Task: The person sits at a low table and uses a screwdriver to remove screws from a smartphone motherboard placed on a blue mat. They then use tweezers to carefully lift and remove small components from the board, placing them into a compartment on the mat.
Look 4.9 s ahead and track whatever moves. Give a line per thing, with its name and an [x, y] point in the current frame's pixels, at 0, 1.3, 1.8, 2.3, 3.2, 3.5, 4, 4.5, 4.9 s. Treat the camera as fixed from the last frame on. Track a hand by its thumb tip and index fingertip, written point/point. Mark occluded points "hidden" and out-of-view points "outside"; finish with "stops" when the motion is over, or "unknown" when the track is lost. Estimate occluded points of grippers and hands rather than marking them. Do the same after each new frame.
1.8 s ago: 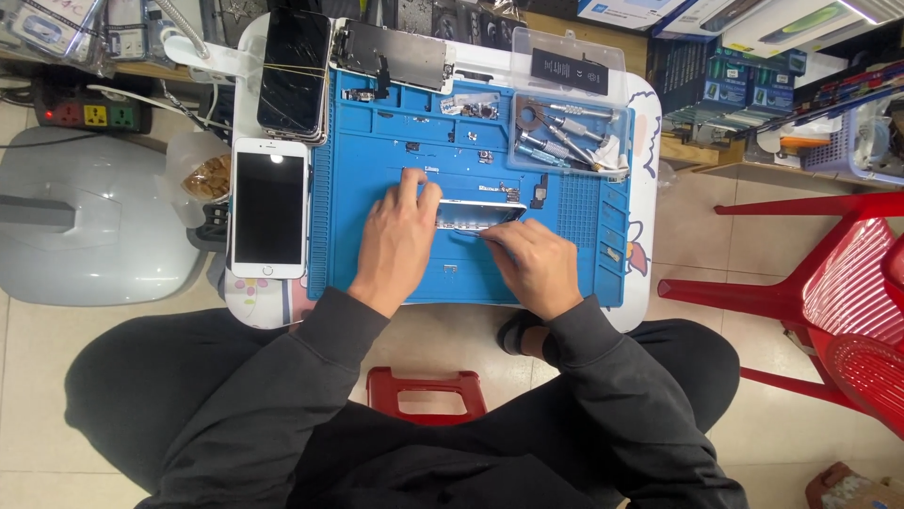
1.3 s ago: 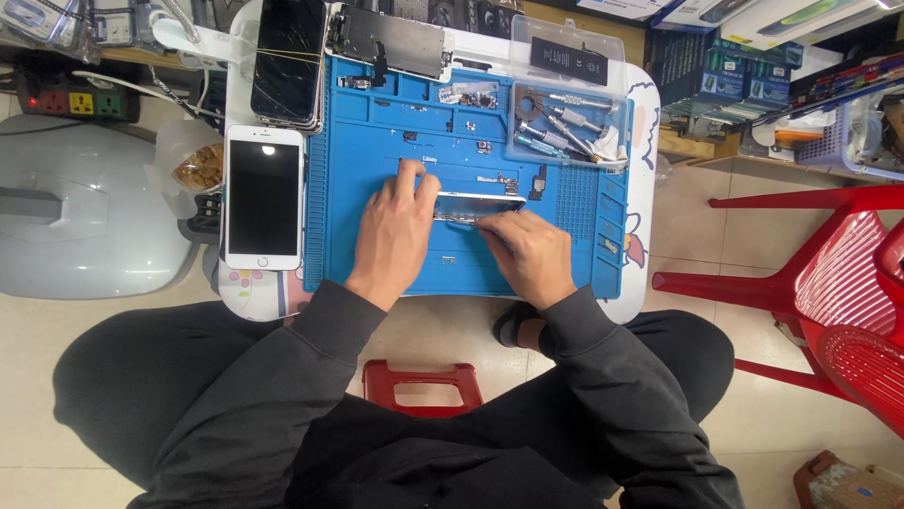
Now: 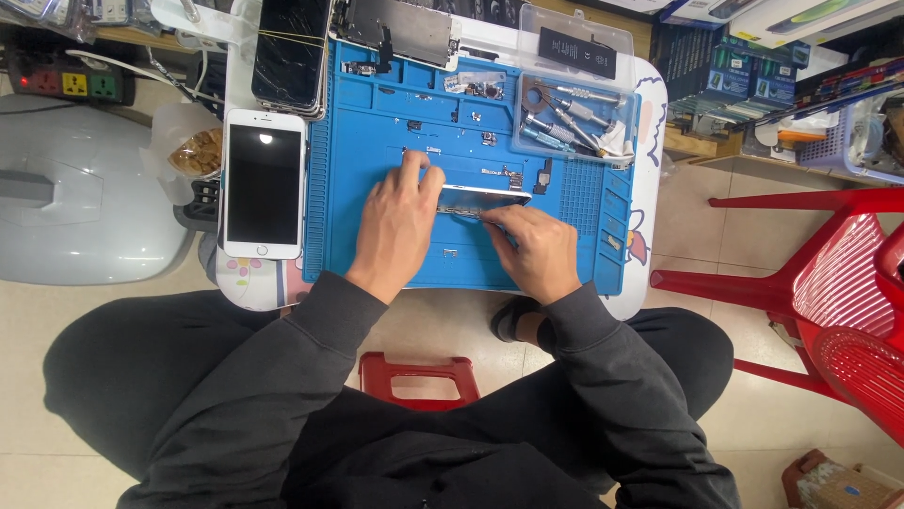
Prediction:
silver phone housing: [473, 201] [475, 200] [475, 200] [473, 199] [462, 203] [462, 203] [463, 203] [466, 207] [478, 165]
metal tweezers: [483, 218] [483, 227] [480, 230] [484, 231] [451, 101] [448, 100] [473, 100] [524, 210] [567, 197]
small metal bracket: hidden [456, 224] [453, 227] [456, 228] [421, 98] stops
left hand: [424, 198]/[429, 194] [425, 198]/[429, 193] [427, 196]/[430, 192] [427, 198]/[429, 194] [436, 220]/[429, 194] [437, 218]/[430, 192] [429, 206]/[426, 195] [428, 201]/[428, 199] [457, 194]/[404, 123]
right hand: [491, 222]/[483, 217] [486, 230]/[481, 225] [484, 230]/[476, 225] [496, 233]/[486, 230] [460, 104]/[454, 99] [457, 103]/[453, 98] [473, 104]/[470, 93] [507, 207]/[507, 196] [526, 196]/[523, 198]

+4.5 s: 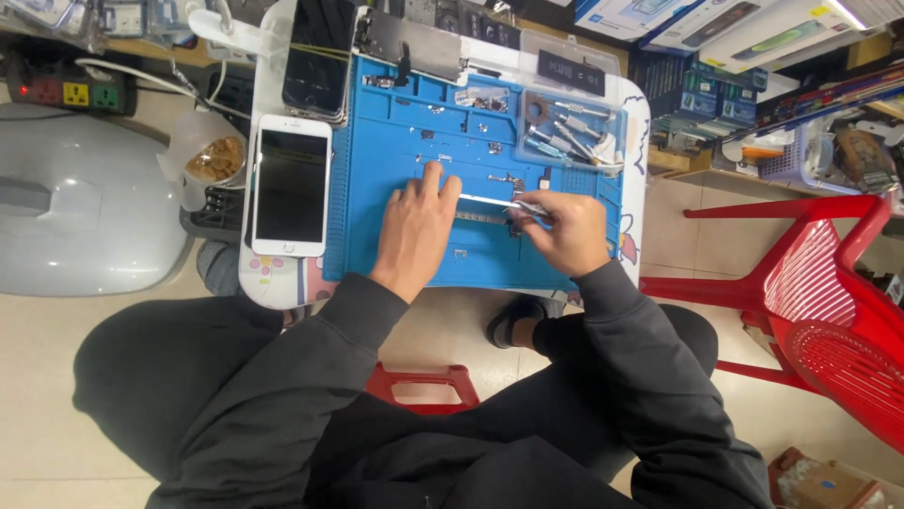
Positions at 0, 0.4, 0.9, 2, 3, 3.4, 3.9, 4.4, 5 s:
silver phone housing: [480, 208] [496, 168] [496, 166] [477, 190] [469, 188] [461, 194] [437, 194] [433, 197] [429, 197]
metal tweezers: [534, 211] [574, 197] [619, 166] [594, 197] stops
silver precision screwdriver: [579, 126] [579, 126] [579, 126] [579, 126] [543, 156] [464, 185] [445, 186] stops
left hand: [445, 203]/[446, 201] [480, 192]/[433, 129] [479, 180]/[464, 198] [439, 198]/[451, 183] [417, 205]/[436, 170] [415, 206]/[438, 180] [409, 206]/[427, 183] stops
right hand: [518, 208]/[518, 198] [536, 197]/[533, 199] [618, 170]/[582, 174] [605, 141]/[610, 143] [564, 137]/[551, 142] [467, 173]/[463, 176] [444, 185]/[444, 187] stops

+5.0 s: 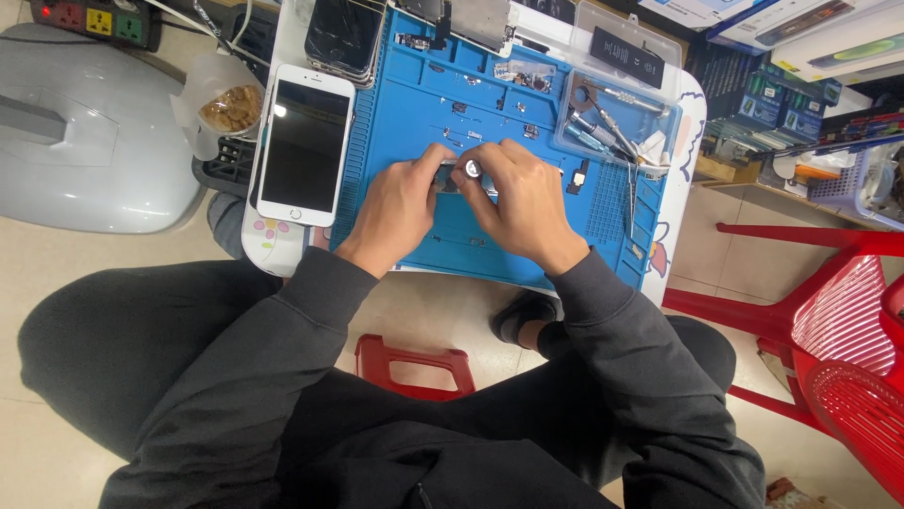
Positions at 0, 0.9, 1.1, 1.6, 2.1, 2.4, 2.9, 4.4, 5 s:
silver phone housing: [452, 178] [454, 178] [452, 179] [450, 179] [493, 174] stops
silver precision screwdriver: [465, 173] [468, 169] [467, 170] [464, 171] [452, 176] [443, 180] [446, 182] stops
right hand: [467, 171]/[465, 173] [468, 169]/[469, 171] [467, 169]/[468, 170] [465, 170]/[466, 170] [439, 168]/[438, 155] [453, 161]/[441, 152] [464, 179]/[451, 164] [464, 181]/[453, 169] [468, 177]/[459, 172]

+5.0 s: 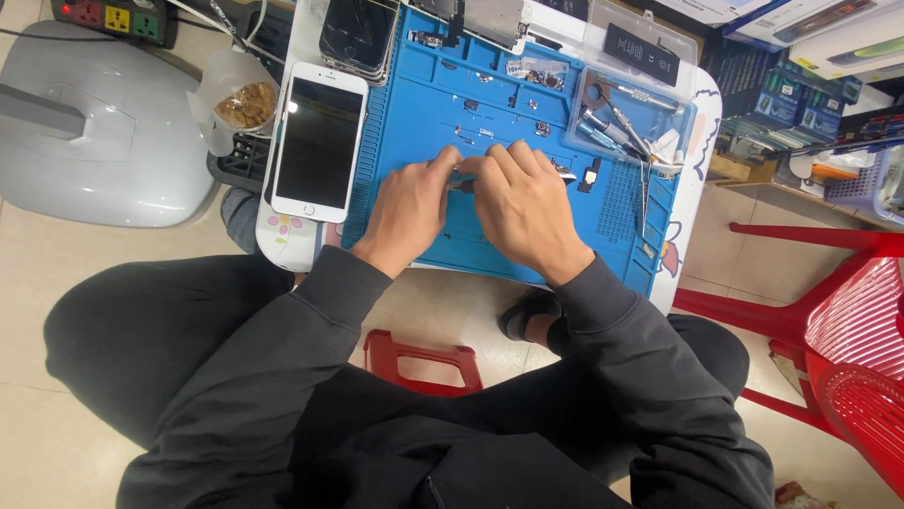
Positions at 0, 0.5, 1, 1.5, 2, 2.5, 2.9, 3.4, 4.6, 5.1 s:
metal tweezers: [644, 202] [644, 202] [644, 202] [644, 202] [644, 202] [644, 202] [644, 202] [644, 198] [573, 202] [542, 218]
silver precision screwdriver: [465, 184] [471, 185] [493, 189] [506, 187] [664, 99] [654, 109] [642, 114] stops
right hand: [482, 177]/[472, 172] [484, 177]/[473, 165] [508, 182]/[492, 164] [520, 173]/[508, 168] [674, 113]/[673, 102] [662, 125]/[662, 112] [665, 146]/[657, 143] [661, 163]/[664, 159] [556, 208]/[545, 196] [514, 213]/[515, 207]

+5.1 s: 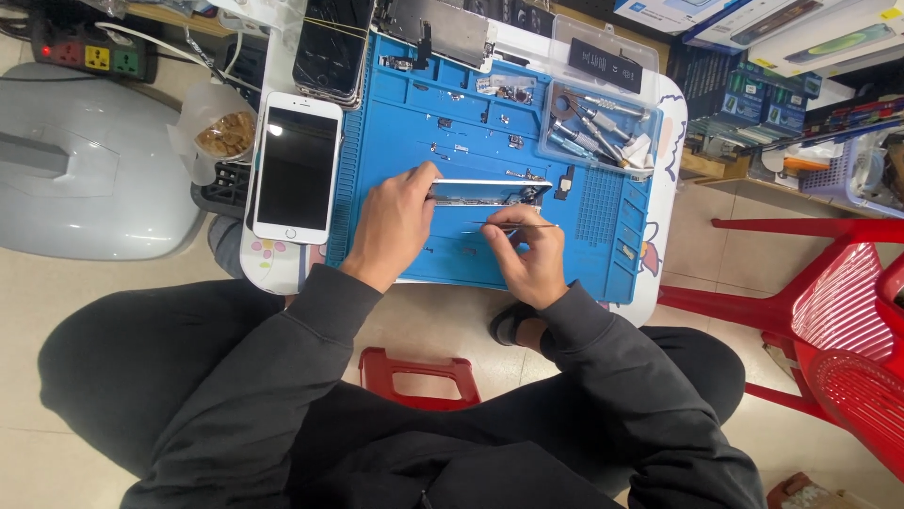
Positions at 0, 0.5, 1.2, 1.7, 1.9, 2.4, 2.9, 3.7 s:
metal tweezers: [517, 226] [485, 222] [480, 220] [479, 219] [480, 220] [566, 196] [480, 71] [468, 72]
right hand: [490, 224]/[490, 218] [455, 217]/[459, 215] [454, 215]/[457, 212] [454, 214]/[456, 212] [454, 214]/[456, 212] [519, 172]/[521, 173] [449, 66]/[452, 73] [441, 73]/[446, 95]

